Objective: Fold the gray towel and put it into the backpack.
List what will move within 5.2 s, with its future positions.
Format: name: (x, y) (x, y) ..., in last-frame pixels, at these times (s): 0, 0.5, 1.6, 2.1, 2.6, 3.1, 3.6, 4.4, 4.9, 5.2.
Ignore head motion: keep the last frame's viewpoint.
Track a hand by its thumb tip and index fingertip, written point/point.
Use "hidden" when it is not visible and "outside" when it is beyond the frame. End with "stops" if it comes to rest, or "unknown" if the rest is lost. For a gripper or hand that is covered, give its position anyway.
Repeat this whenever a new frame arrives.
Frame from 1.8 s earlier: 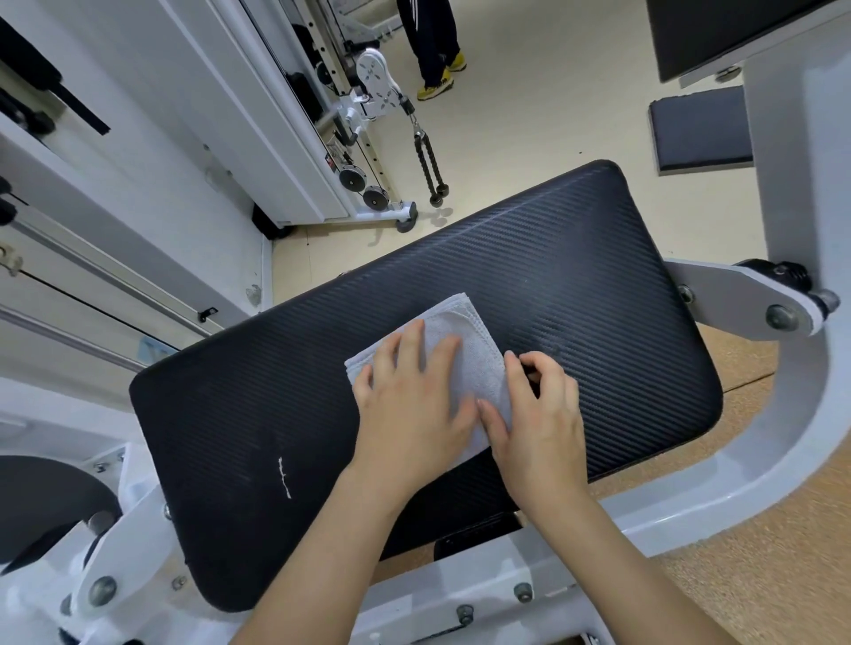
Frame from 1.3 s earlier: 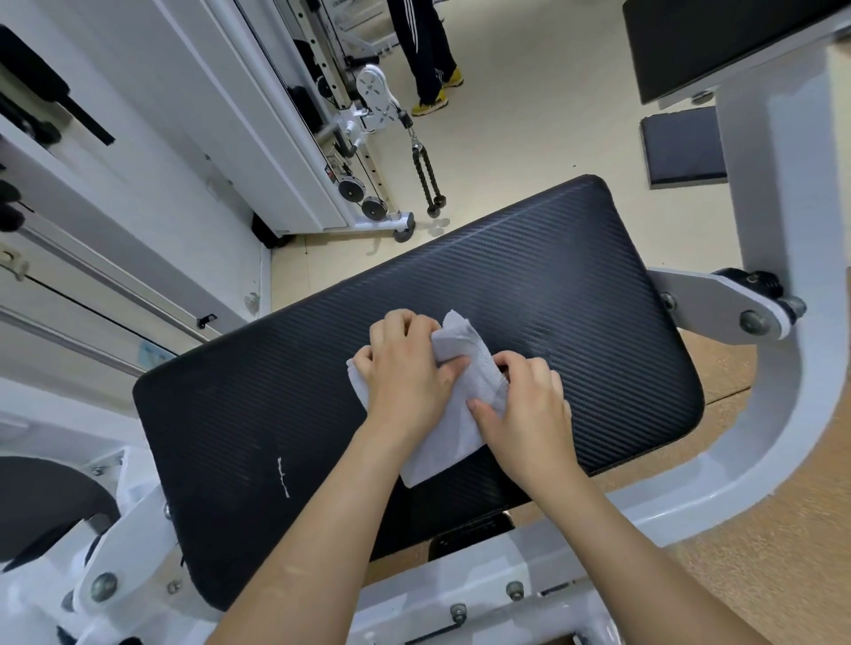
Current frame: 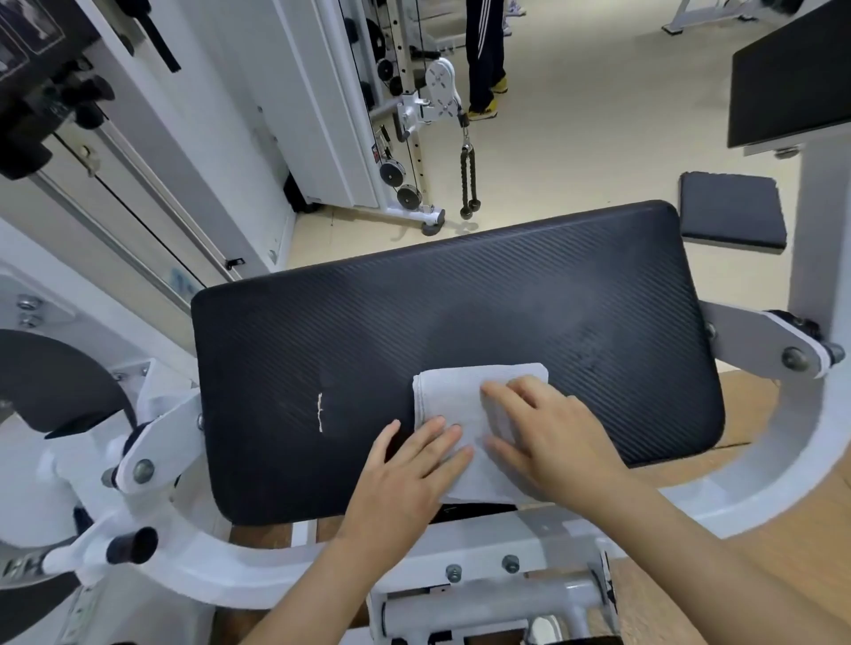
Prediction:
gray towel: (476, 428) (487, 426) (487, 409) (491, 398) (492, 387) (488, 374) outside hidden outside outside
left hand: (428, 503)/(459, 450) (489, 433)/(490, 382) (492, 428)/(481, 427) (455, 384)/(453, 390) (502, 399)/(503, 397) (492, 395)/(488, 370) outside unknown
right hand: (486, 443)/(489, 391) (495, 458)/(499, 406) (530, 461)/(517, 422) (530, 391)/(538, 386) (518, 366)/(552, 368) (597, 389)/(584, 383) outside unknown

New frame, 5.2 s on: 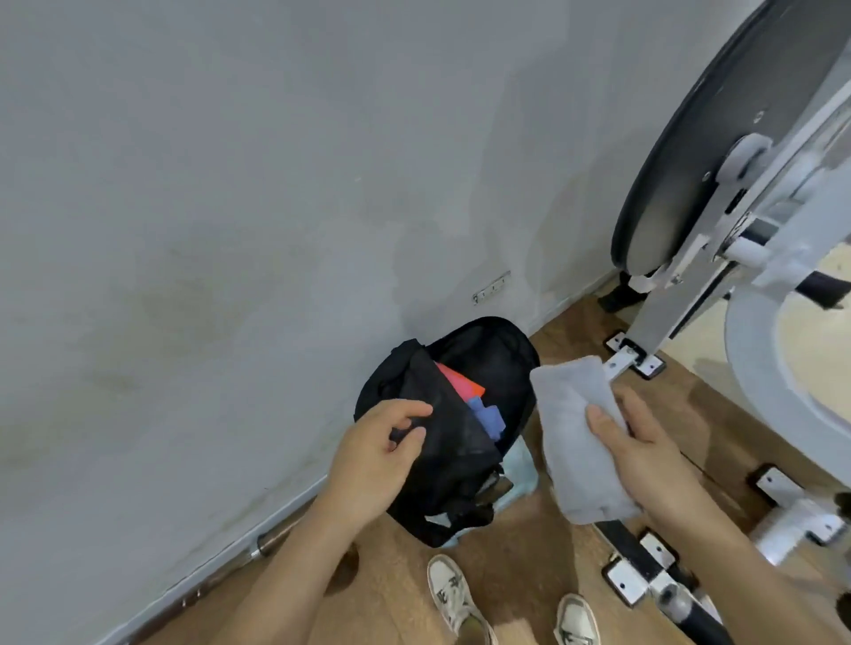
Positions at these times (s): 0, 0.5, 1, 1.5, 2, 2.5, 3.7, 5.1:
gray towel: (580, 439) (524, 427) (514, 413) (498, 407) (503, 409) (481, 444) (475, 438) (491, 440)
black backpack: (445, 426) (445, 426) (441, 400) (441, 402) (440, 404) (438, 407) (436, 409) (448, 405)
left hand: (422, 428)/(439, 405) (474, 406)/(481, 399) (466, 392)/(475, 394) (462, 396)/(475, 401) (458, 434)/(460, 425) (451, 443)/(455, 434) (460, 444)/(452, 434) (429, 405)/(437, 401)
right hand: (587, 401)/(581, 389) (528, 412)/(529, 395) (519, 406)/(519, 391) (502, 397)/(504, 389) (511, 400)/(520, 389) (486, 425)/(462, 420) (472, 440)/(460, 432) (510, 383)/(506, 390)

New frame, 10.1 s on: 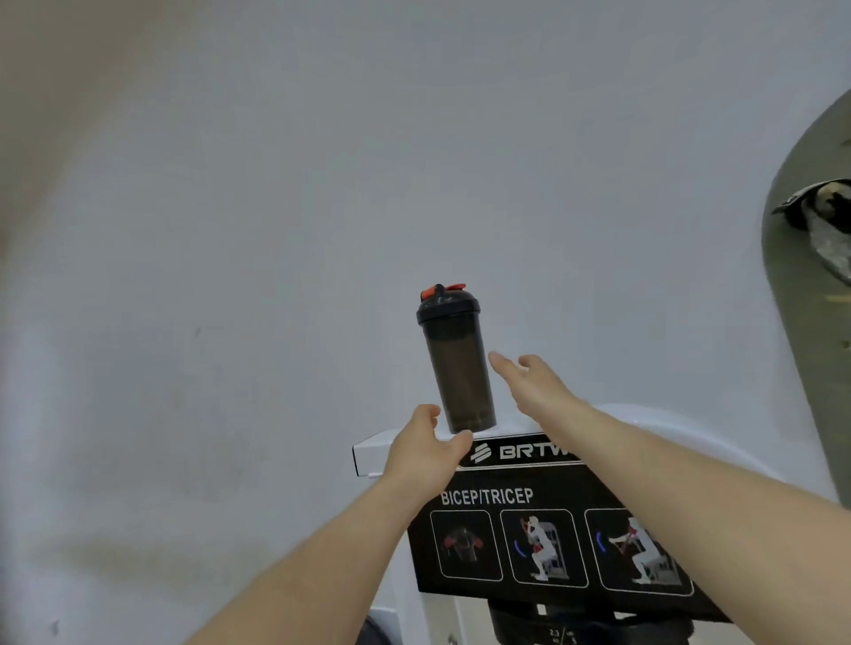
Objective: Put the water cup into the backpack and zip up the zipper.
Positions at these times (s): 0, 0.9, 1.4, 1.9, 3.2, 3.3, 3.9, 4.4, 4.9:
dark shaker bottle with orange cap: (457, 359) (480, 356) (447, 458) outside hidden hidden hidden outside outside
left hand: (467, 425)/(436, 402) (481, 378)/(465, 385) (432, 501)/(444, 501) unknown
right hand: (492, 349)/(517, 357) (482, 343)/(471, 369) (518, 374)/(466, 395) outside unknown

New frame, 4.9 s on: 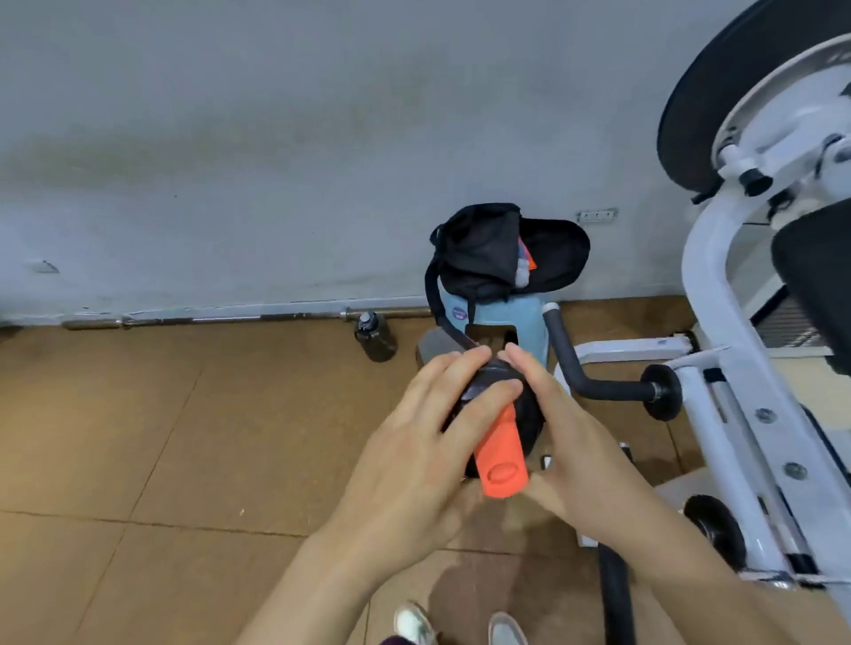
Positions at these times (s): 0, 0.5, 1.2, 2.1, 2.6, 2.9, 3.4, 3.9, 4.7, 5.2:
gray towel: (521, 275) (521, 275) (521, 275) (487, 187) hidden hidden hidden hidden hidden hidden
black backpack: (499, 253) (499, 253) (492, 239) (473, 173) (454, 203) (459, 195) (453, 97) (484, 23) (824, 236) (808, 260)
dark shaker bottle with orange cap: (499, 423) (417, 240) (564, 226) (512, 167) (488, 164) (496, 157) (507, 114) (563, 9) outside outside
left hand: (486, 479)/(510, 376) (405, 261)/(426, 203) (450, 207)/(458, 203) (467, 133)/(477, 124) (475, 167)/(503, 167) (478, 157)/(485, 156) (466, 50)/(460, 46) outside outside (847, 234)/outside
right hand: (482, 472)/(504, 344) (415, 258)/(428, 205) (561, 205)/(571, 223) (511, 152)/(510, 167) (485, 161)/(480, 159) (489, 167)/(502, 150) (488, 112)/(529, 96) (539, 11)/outside outside outside

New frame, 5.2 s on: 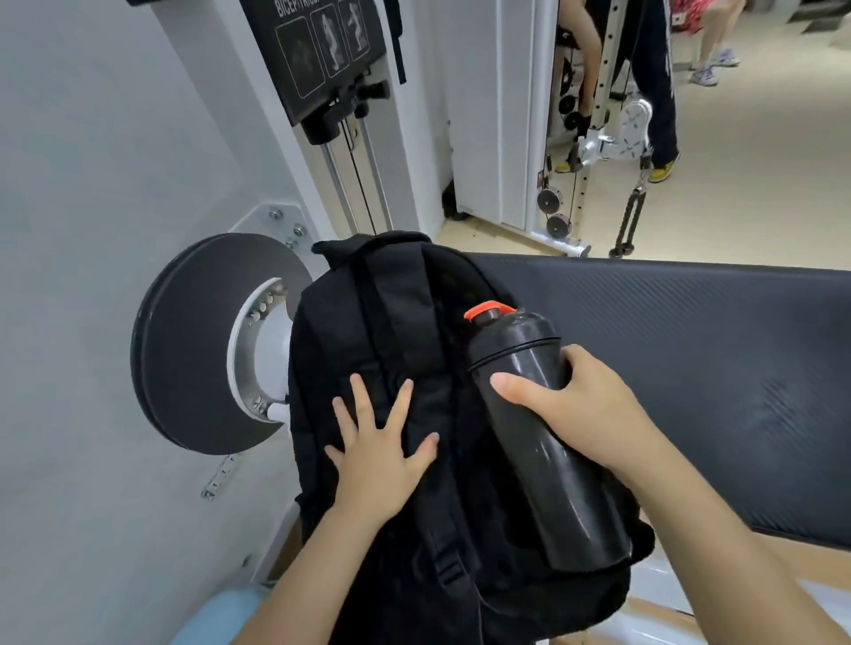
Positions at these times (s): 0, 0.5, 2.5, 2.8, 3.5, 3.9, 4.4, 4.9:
black backpack: (439, 459) (441, 464) (391, 562) (372, 614) (383, 622) outside (447, 632) (450, 626)
dark shaker bottle with orange cap: (545, 436) (726, 486) hidden hidden outside (495, 631) (238, 392) (297, 473)
left hand: (438, 434)/(408, 378) (432, 442)/(419, 384) (316, 423)/(348, 397) (348, 532)/(411, 447) (390, 485)/(415, 492) (454, 627)/(398, 384) (108, 369)/(31, 285) (224, 513)/(208, 424)
right hand: (491, 379)/(527, 373) (685, 457)/(716, 409) unknown

